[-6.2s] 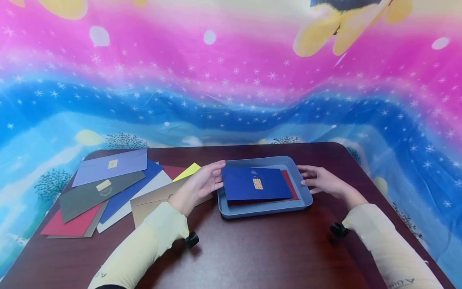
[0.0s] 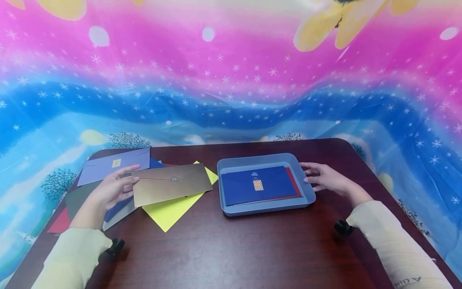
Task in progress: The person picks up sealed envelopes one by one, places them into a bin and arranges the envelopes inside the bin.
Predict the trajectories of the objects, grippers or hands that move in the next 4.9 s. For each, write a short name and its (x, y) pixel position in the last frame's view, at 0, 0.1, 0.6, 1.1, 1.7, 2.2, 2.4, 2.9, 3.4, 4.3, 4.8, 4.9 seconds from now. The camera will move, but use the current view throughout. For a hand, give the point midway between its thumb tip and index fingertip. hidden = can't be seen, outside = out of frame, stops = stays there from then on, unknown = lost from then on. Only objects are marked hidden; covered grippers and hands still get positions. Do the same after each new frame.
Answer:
metallic gold-brown envelope: (173, 183) (174, 183) (173, 177) (174, 165) (194, 163) (218, 167) (227, 167) (252, 179) (260, 182) stops
left hand: (144, 171) (144, 170) (138, 165) (136, 157) (155, 156) (180, 157) (188, 158) (216, 166) (225, 168) (230, 166) (223, 160) (222, 159)

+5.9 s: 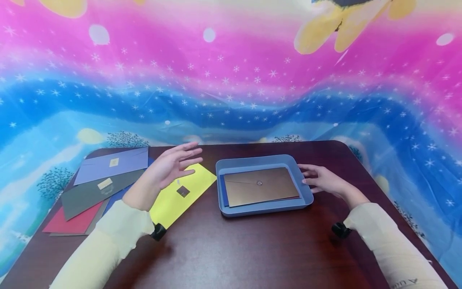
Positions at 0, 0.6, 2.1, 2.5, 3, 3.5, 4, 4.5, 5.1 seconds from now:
yellow envelope with brown sticker: (178, 195) (178, 195) (179, 194) (180, 196) (180, 198) (179, 194) (180, 186) (180, 178) (179, 176)
left hand: (196, 147) (184, 169) (171, 199) (169, 204) (167, 206) (163, 202) (158, 187) (152, 173) (148, 165)

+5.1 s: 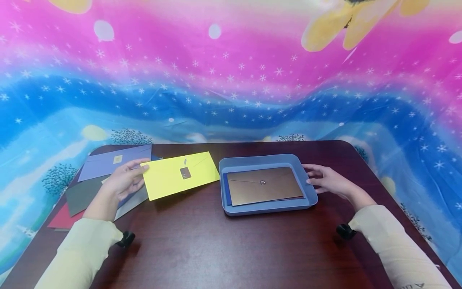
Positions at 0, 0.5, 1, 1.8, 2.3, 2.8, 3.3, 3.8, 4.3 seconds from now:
yellow envelope with brown sticker: (183, 175) (177, 170) (183, 164) (219, 171) (237, 175) (251, 177) (259, 182) (264, 185) (265, 184)
left hand: (151, 163) (142, 154) (148, 150) (181, 156) (199, 162) (216, 162) (227, 165) (232, 167) (228, 165)

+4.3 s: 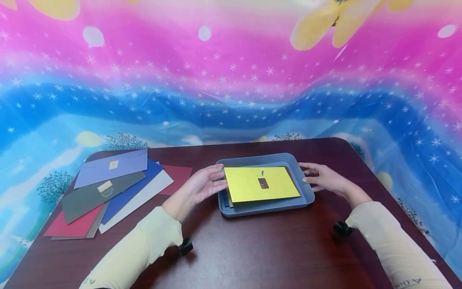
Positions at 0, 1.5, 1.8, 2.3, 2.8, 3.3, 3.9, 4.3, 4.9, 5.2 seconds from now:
white envelope with gold sticker: (139, 199) (139, 199) (139, 199) (164, 179) (165, 178) (172, 187) (172, 189) (167, 192) stops
left hand: (224, 167) (199, 153) (187, 173) (166, 193) (174, 192) (179, 183) (176, 184) (149, 192) (157, 194) (161, 194)

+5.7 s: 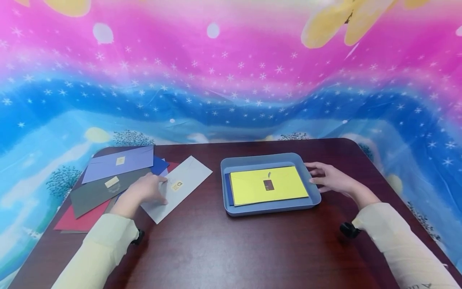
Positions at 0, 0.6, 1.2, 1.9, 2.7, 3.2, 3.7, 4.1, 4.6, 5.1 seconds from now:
white envelope with gold sticker: (176, 187) (175, 188) (176, 187) (174, 181) (181, 177) (176, 163) (190, 162) (207, 167) (229, 172) (246, 178)
left hand: (167, 193) (159, 196) (158, 195) (159, 184) (153, 168) (142, 158) (156, 156) (172, 157) (194, 162) (212, 166)

